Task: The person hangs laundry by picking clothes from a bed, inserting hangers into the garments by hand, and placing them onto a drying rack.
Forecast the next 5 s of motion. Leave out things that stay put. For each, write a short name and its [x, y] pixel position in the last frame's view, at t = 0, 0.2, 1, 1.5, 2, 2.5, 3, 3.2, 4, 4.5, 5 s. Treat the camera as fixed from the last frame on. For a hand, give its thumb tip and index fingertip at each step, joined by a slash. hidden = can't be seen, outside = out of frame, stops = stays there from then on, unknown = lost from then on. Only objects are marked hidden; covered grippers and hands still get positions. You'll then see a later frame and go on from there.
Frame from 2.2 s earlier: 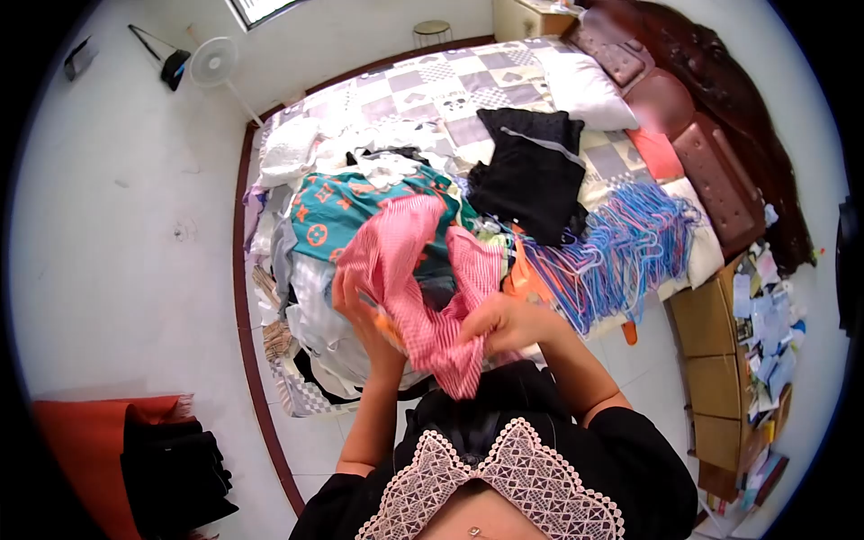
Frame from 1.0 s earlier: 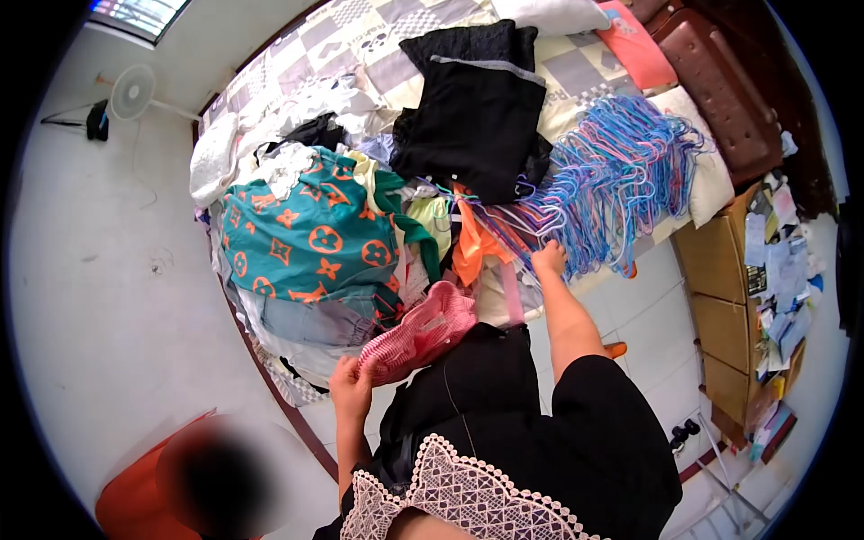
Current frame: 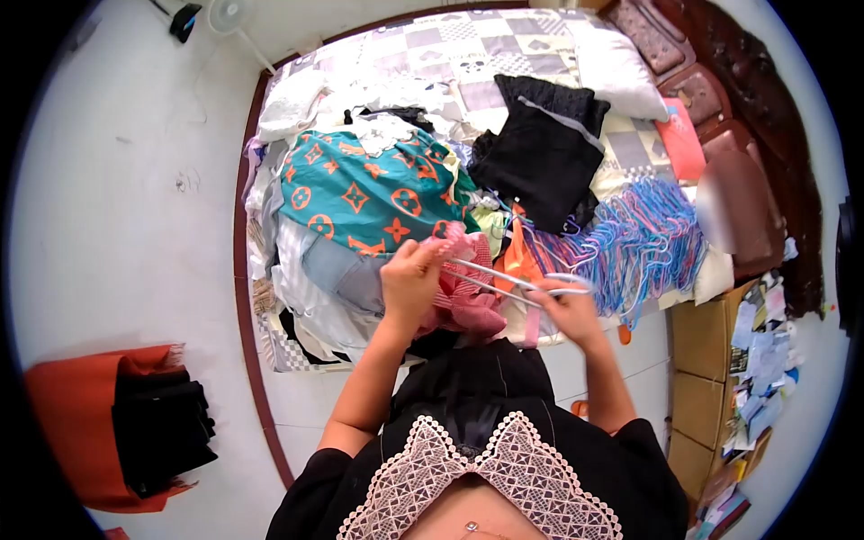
pink checked shirt: [462, 281] [378, 261] [365, 191] [408, 156] [433, 199] [440, 257] [449, 278] [419, 268] [486, 258] [489, 283] [443, 389]
light gray hanger: [520, 283] [507, 288] [403, 283] [392, 265] [465, 205] [492, 221] [504, 269] [446, 298] [474, 303] [472, 317] [438, 432]
black clothes on hangers: [543, 155] [543, 155] [543, 155] [543, 155] [543, 155] [543, 155] [543, 155] [543, 155] [553, 141] [577, 99] [671, 421]
left hand: [441, 253]/[442, 242] [455, 300]/[465, 289] [443, 303]/[415, 286] [461, 304]/[463, 263] [477, 324]/[476, 315] [379, 263]/[353, 236] [395, 296]/[381, 264] [443, 303]/[440, 286] [437, 311]/[426, 285] [436, 306]/[444, 284] [449, 405]/[473, 398]
right hand: [534, 296]/[533, 292] [485, 292]/[488, 285] [406, 278]/[409, 276] [397, 252]/[410, 260] [470, 148]/[482, 163] [481, 239]/[507, 246] [493, 282]/[489, 275] [448, 318]/[442, 296] [524, 219]/[522, 209] [622, 114]/[623, 118] [688, 539]/[682, 527]

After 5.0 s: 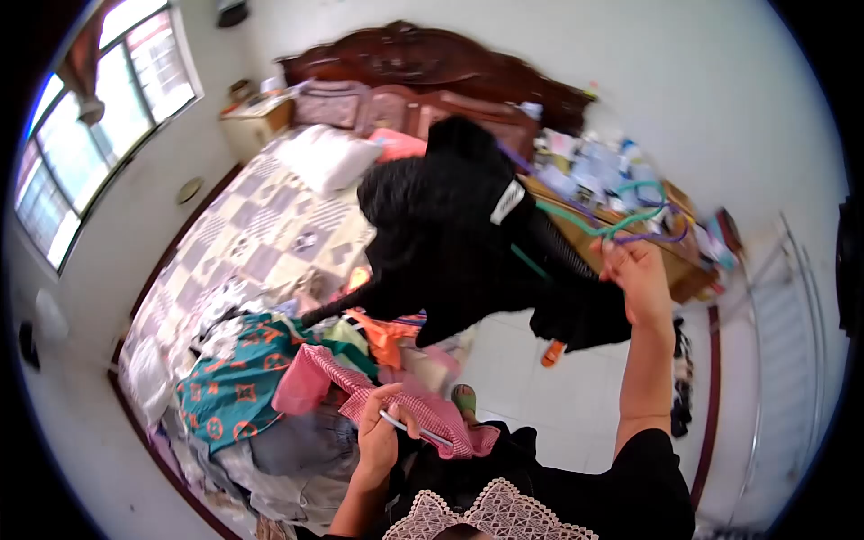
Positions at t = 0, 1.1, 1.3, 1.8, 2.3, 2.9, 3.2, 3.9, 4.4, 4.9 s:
pink checked shirt: [378, 401] [719, 457] [729, 469] [749, 461] [763, 469] hidden hidden hidden hidden hidden
light gray hanger: [412, 428] [726, 502] [736, 496] [757, 483] [769, 489] hidden hidden hidden hidden hidden
left hand: [392, 404]/[399, 387] [733, 514]/[747, 491] [737, 514]/[754, 492] [762, 491]/[768, 485] unknown
right hand: [606, 242]/[594, 250] [718, 511]/[714, 510] [724, 515]/[720, 513] [749, 507]/[745, 504] [758, 494]/[754, 491] unknown

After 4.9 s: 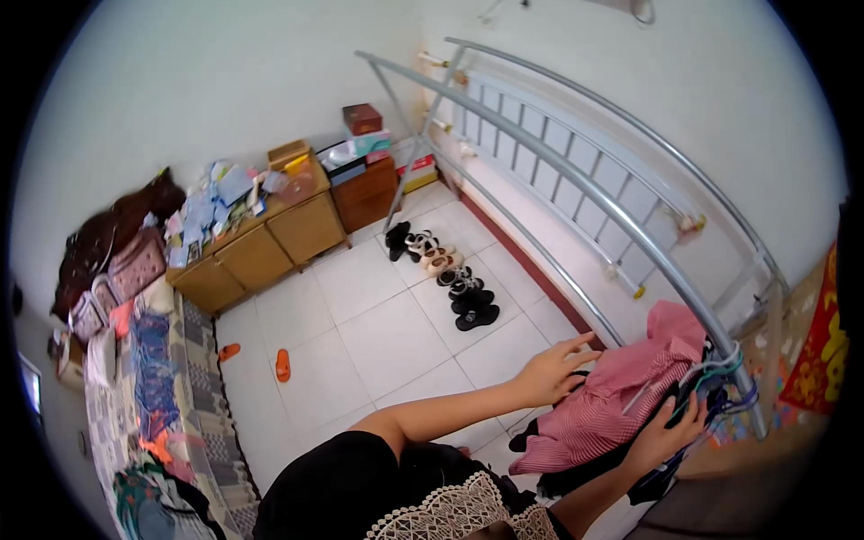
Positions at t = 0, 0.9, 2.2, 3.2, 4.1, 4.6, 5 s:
teal top with orange pattern: [142, 499] [142, 499] [142, 499] [139, 448] [139, 471] [149, 480] [165, 484]
left hand: [582, 377]/[599, 353] [185, 417]/[180, 411] [132, 489]/[132, 491] [98, 469]/[99, 466] [88, 471]/[92, 470] [98, 489]/[96, 491] [102, 479]/[103, 477]
right hand: [678, 400]/[696, 395] [189, 388]/[187, 383] [122, 443]/[122, 442] [90, 463]/[91, 464] [92, 474]/[89, 472] [87, 458]/[85, 457] [100, 457]/[99, 457]

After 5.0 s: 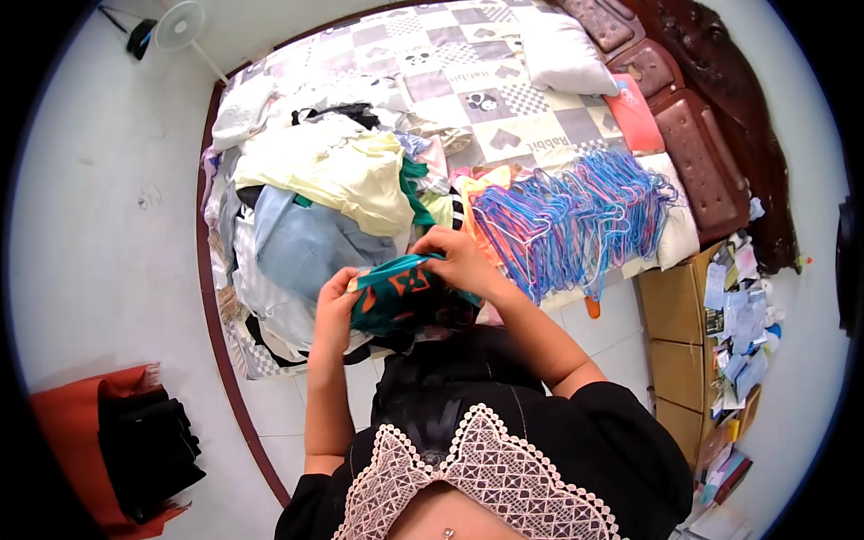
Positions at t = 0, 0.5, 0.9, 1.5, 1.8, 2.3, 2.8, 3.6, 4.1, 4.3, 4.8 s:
teal top with orange pattern: [409, 297] [424, 266] [441, 265] [429, 242] [434, 229] [450, 142] [470, 193] [460, 206] [479, 45] [480, 62] [505, 125]
white wire hanger: hidden [506, 254] [498, 238] [512, 245] [501, 217] [499, 159] [472, 172] [500, 133] [490, 14] [488, 78] [489, 200]
left hand: [358, 278]/[365, 279] [369, 265]/[374, 265] [386, 268]/[389, 273] [381, 187]/[389, 165] [410, 181]/[417, 155] [416, 221]/[401, 204] [444, 229]/[436, 210] [359, 248]/[350, 239] [357, 291]/[351, 285] [360, 278]/[353, 272] [359, 207]/[355, 205]
right hand: [423, 261]/[420, 250] [516, 267]/[522, 263] [502, 234]/[502, 231] [540, 236]/[530, 245] [503, 200]/[488, 204] [553, 106]/[530, 102] [466, 159]/[467, 170] [508, 118]/[509, 121] [505, 14]/[493, 6] [493, 77]/[486, 71] [499, 205]/[495, 194]

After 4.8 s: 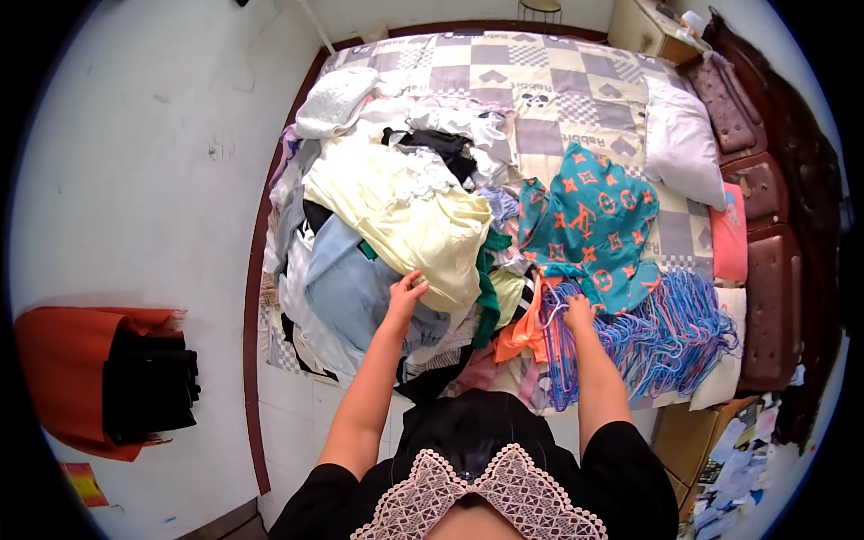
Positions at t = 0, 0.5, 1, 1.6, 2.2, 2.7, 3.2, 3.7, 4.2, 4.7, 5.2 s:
pale yellow dress: [405, 216] [409, 243] [534, 304] [451, 326] [475, 370] [425, 439] [487, 379] [479, 384] [462, 355] [473, 313] [525, 324]
purple hanger: hidden hidden hidden hidden hidden hidden [572, 360] [552, 349] [545, 365] [512, 349] [557, 312]
left hand: [424, 284]/[421, 274] [473, 352]/[483, 343] [444, 403]/[459, 387] [416, 354]/[422, 339] [416, 381]/[422, 373] [323, 520]/outside [458, 383]/[462, 359] [451, 359]/[448, 350] [436, 298]/[435, 298] [478, 323]/[475, 318] [463, 358]/[454, 345]
right hand: [567, 312]/[569, 298] [486, 316]/[473, 316] [589, 277]/[593, 242] [501, 318]/[502, 302] [506, 447]/[492, 439] [466, 398]/[458, 388] [595, 353]/[600, 349] [556, 363]/[558, 366] [562, 394]/[562, 380] [521, 338]/[515, 319] [594, 273]/[595, 268]

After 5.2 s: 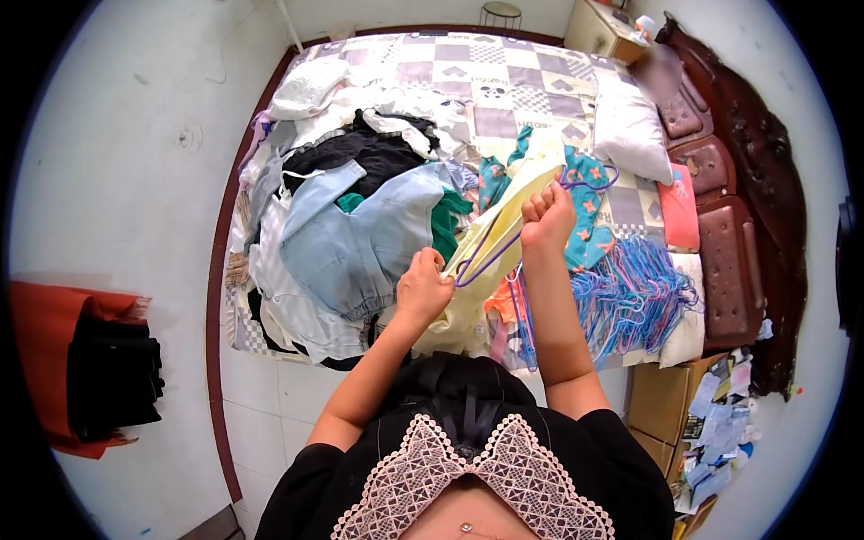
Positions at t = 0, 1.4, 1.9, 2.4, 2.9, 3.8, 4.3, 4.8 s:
pale yellow dress: [499, 236] [576, 213] [608, 66] [566, 186] stops
purple hanger: [527, 223] [666, 101] [619, 83] [520, 247] hidden hidden hidden hidden
light blue jeans: [358, 243] [358, 243] [358, 243] [358, 243] [356, 248] [378, 235] [443, 250] [461, 303]
left hand: [445, 276]/[436, 263] [432, 281]/[435, 261] [432, 285]/[435, 274] [399, 293]/[398, 286] [350, 295]/[342, 298] [394, 280]/[397, 276] [449, 306]/[451, 267] [465, 304]/[472, 282]
right hand: [554, 182]/[554, 178] [662, 94]/[666, 95] [613, 90]/[612, 80] [522, 260]/[527, 241] [501, 290]/[504, 281] [430, 299]/[422, 263] [479, 250]/[476, 221] [508, 273]/[487, 271]

